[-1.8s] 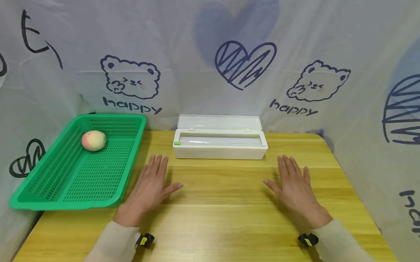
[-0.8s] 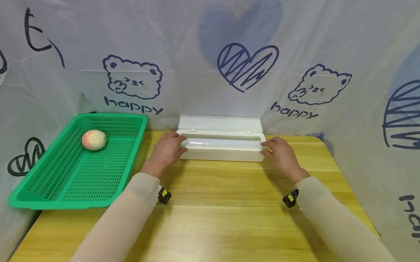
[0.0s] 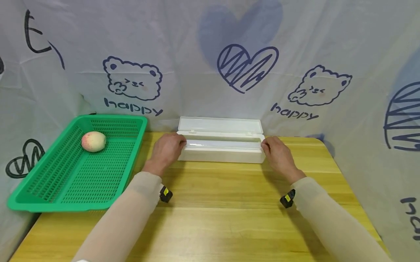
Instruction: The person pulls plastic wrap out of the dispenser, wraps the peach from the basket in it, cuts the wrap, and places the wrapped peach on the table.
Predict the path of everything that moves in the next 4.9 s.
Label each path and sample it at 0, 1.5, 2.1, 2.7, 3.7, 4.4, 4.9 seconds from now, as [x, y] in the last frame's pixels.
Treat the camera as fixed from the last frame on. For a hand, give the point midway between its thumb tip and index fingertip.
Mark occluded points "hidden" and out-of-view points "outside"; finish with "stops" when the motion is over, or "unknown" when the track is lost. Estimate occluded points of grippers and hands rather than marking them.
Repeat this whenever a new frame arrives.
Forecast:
left hand: [185, 142] [183, 125] [181, 124] [179, 134] [175, 134] [171, 139] [167, 139]
right hand: [259, 144] [267, 130] [269, 128] [271, 130] [281, 128] [288, 133] [295, 135]

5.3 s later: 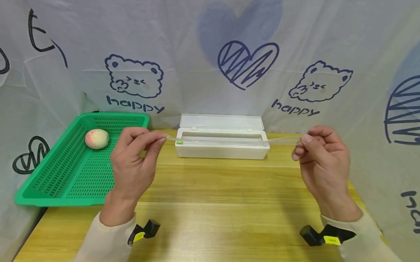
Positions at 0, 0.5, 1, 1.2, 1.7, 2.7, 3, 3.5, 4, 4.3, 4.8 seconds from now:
clear plastic wrap: [228, 142] [228, 148] [229, 155] [228, 166] [227, 197] [223, 205] stops
left hand: [166, 137] [161, 147] [160, 161] [158, 181] [161, 239] [173, 258] [173, 256] [177, 253] [173, 256] [173, 259] [174, 256]
right hand: [300, 135] [302, 143] [313, 152] [306, 166] [294, 227] [272, 260] [267, 259] [265, 258] [268, 259] stops

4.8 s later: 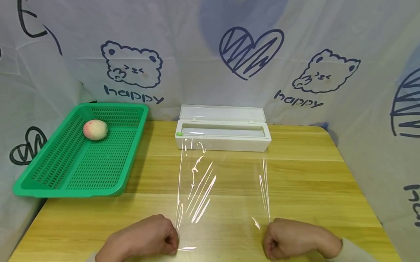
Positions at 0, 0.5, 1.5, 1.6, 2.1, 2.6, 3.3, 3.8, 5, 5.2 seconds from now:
left hand: [174, 248] [175, 247] [168, 241] [169, 241] [162, 246] [167, 241] [177, 234] [186, 225] [174, 223] [172, 206]
right hand: [269, 251] [274, 255] [267, 250] [267, 251] [267, 250] [267, 249] [268, 249] [276, 246] [248, 219] [247, 219]

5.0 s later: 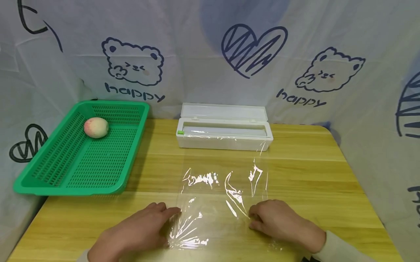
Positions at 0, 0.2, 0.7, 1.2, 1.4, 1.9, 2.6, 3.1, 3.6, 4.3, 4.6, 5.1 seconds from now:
pink and cream peach: [96, 127] [96, 127] [96, 127] [96, 127] [96, 128] [99, 128] [97, 133] [97, 136] [98, 132] [159, 133] [205, 192] [223, 219]
left hand: [174, 222] [173, 205] [142, 156] [103, 125] [99, 121] [107, 124] [104, 125] [100, 129] [99, 129] [162, 139] [204, 189] [222, 216]
right hand: [250, 219] [248, 218] [249, 218] [240, 207] [238, 206] [238, 212] stops

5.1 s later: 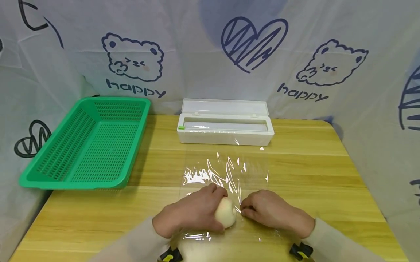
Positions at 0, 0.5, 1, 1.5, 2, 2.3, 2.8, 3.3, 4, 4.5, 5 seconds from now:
clear plastic wrap: [225, 186] [225, 186] [225, 186] [225, 186] [224, 186] [225, 186] [225, 184] [225, 182] [224, 180] [225, 174] [225, 174]
left hand: [222, 210] [226, 213] [225, 210] [180, 235] [179, 228] [179, 231] [179, 224] [178, 217] [182, 211] [222, 208] [223, 204]
right hand: [238, 208] [238, 205] [223, 213] [225, 209] [225, 208] [225, 208] [225, 211] [225, 208] [225, 203] stops

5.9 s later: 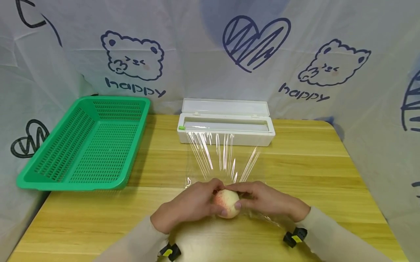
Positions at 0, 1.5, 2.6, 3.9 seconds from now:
clear plastic wrap: [226, 172] [225, 166] [227, 165] [226, 155]
pink and cream peach: [227, 204] [225, 195] [228, 189] [223, 178]
left hand: [224, 197] [220, 186] [227, 188] [220, 169]
right hand: [226, 194] [223, 193] [259, 183] [220, 175]

